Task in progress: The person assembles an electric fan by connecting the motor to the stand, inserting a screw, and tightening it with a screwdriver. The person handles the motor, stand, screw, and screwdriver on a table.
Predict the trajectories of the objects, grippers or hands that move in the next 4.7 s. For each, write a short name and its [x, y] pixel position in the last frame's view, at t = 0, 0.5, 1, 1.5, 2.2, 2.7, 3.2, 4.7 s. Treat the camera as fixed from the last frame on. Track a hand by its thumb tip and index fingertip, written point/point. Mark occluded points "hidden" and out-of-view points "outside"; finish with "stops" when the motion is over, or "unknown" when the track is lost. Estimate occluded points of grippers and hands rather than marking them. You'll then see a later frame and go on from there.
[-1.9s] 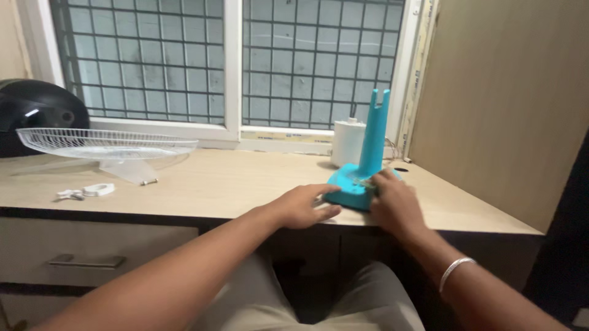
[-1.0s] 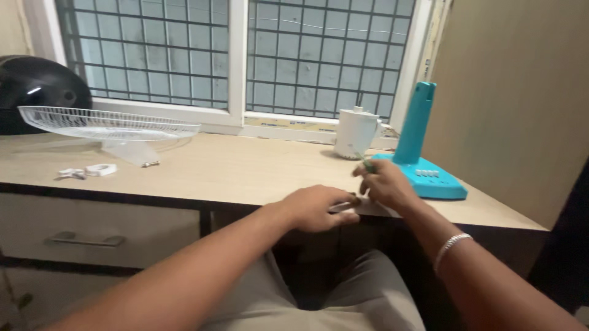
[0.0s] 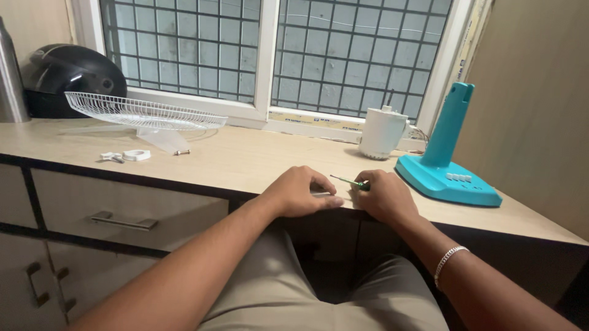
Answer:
teal fan stand: [443, 162] [443, 162] [443, 162] [443, 162] [443, 162] [394, 157] [409, 157] [429, 159]
white fan motor: [382, 133] [382, 133] [382, 133] [382, 133] [382, 133] [344, 122] [338, 118] [298, 131]
green screwdriver: [359, 185] [358, 185] [357, 186] [365, 152] [444, 122] hidden hidden [382, 152]
thin silver screw: [320, 194] [318, 180] [316, 168] [315, 159] hidden hidden hidden hidden
left hand: [339, 205]/[331, 192] [325, 179]/[320, 181] [319, 174]/[319, 177] [325, 159]/[323, 162] [350, 152]/[327, 123] [357, 126]/[329, 101] [344, 138]/[326, 110] [291, 169]/[287, 129]
right hand: [351, 191]/[357, 188] [351, 191]/[358, 189] [347, 189]/[356, 187] [366, 151]/[360, 163] [425, 119]/[431, 118] [387, 132]/[412, 119] [394, 132]/[409, 104] [389, 171]/[372, 152]

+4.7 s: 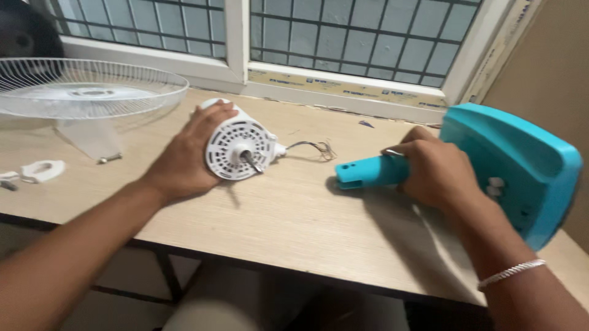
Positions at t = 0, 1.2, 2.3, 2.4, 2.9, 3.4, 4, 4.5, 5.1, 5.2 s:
teal fan stand: [474, 165] [466, 160] [462, 155] [463, 155] [464, 155] [458, 153] [463, 155] stops
white fan motor: [235, 143] [247, 136] [250, 133] [250, 137] [248, 134] [244, 122] [245, 131] stops
green screwdriver: [398, 154] [379, 188] [364, 186] [364, 187] [364, 187] [360, 187] [343, 155] stops
left hand: [245, 181]/[236, 115] [318, 144]/[309, 145] [316, 147]/[330, 149] [316, 155]/[319, 156] [314, 173]/[285, 169] [301, 164]/[296, 163] [327, 145]/[332, 145] [323, 145]/[299, 145] [320, 143]/[311, 155] [299, 156]/[299, 161]
right hand: [404, 187]/[382, 151] [361, 183]/[399, 146] [344, 183]/[356, 158] [344, 183]/[358, 156] [346, 184]/[362, 154] [343, 184]/[357, 154] [328, 167]/[323, 146] [312, 157]/[310, 164] stops

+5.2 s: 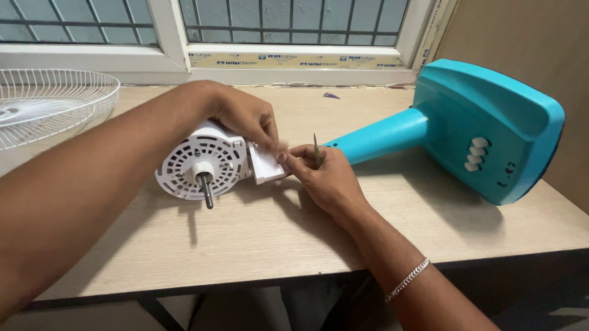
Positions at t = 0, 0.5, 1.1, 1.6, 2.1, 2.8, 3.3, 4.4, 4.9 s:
teal fan stand: [447, 131] [447, 131] [447, 131] [439, 128] [412, 122] [389, 117] [390, 117] [396, 124] [424, 127]
green screwdriver: [318, 154] [311, 157] [403, 187] [420, 199] [439, 213] stops
left hand: [267, 155]/[267, 160] [276, 162]/[261, 167] [270, 165]/[257, 167] [271, 163]/[258, 166] [264, 151]/[269, 157] [250, 133]/[274, 124] [270, 131]/[258, 141] [264, 137]/[266, 147] [259, 142]/[264, 148]
right hand: [281, 157]/[282, 162] [299, 160]/[308, 156] [402, 192]/[409, 188] [393, 124]/[393, 141] [356, 112]/[348, 128] [333, 116]/[328, 124] [327, 121]/[328, 123] [337, 116]/[331, 136] [369, 119]/[361, 131]

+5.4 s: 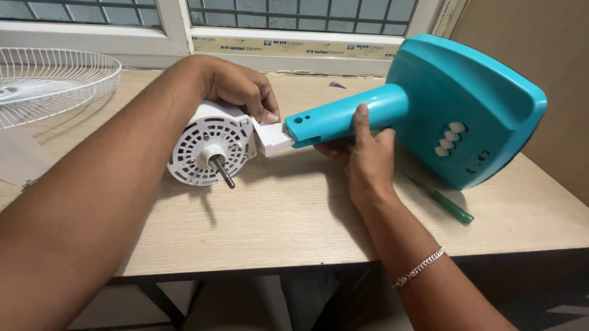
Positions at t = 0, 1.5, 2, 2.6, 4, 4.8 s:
teal fan stand: [423, 110] [407, 108] stops
white fan motor: [212, 143] [211, 142] [211, 141] [211, 141] [211, 147] [195, 136]
metal bolt: hidden hidden hidden hidden [38, 176] [27, 179]
left hand: [268, 125]/[271, 131] [282, 126]/[269, 131] [273, 120]/[267, 128] [293, 97]/[272, 117] [270, 146]/[272, 140] [111, 74]/[100, 68]
right hand: [365, 104]/[359, 117] [336, 109]/[346, 125] stops

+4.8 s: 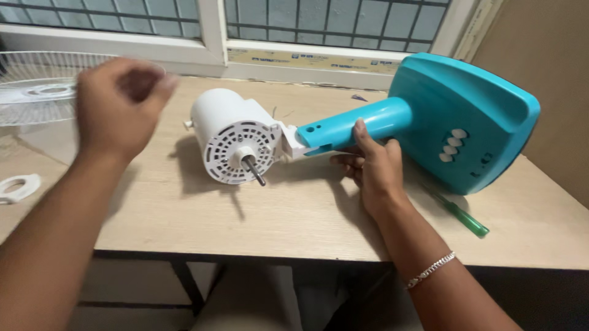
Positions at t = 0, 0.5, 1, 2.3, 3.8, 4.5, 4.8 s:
metal bolt: [94, 166] [87, 168] hidden [365, 192] [362, 184] stops
left hand: [171, 82]/[163, 77] [105, 168]/[91, 167] [264, 153]/[262, 145] [360, 178]/[351, 196] [362, 184]/[356, 173] [360, 181]/[358, 181] [362, 191]/[360, 177]
right hand: [360, 122]/[364, 136] [357, 124]/[362, 138] [364, 150]/[361, 170] [375, 180]/[366, 184] stops

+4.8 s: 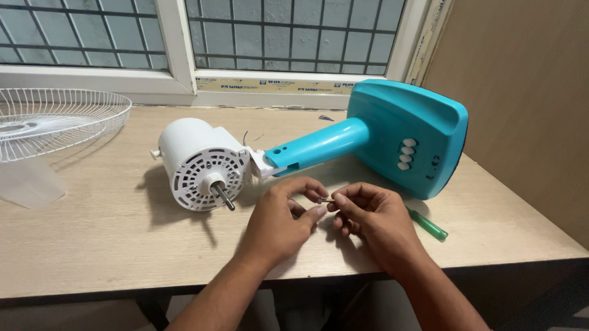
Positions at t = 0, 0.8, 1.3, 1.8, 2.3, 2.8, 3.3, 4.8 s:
left hand: [327, 207]/[325, 194] [325, 205]/[318, 188] [322, 200]/[320, 199] [308, 174]/[310, 216] [306, 173]/[321, 201] [302, 173]/[320, 216] [311, 178]/[331, 205] [303, 213]/[291, 209]

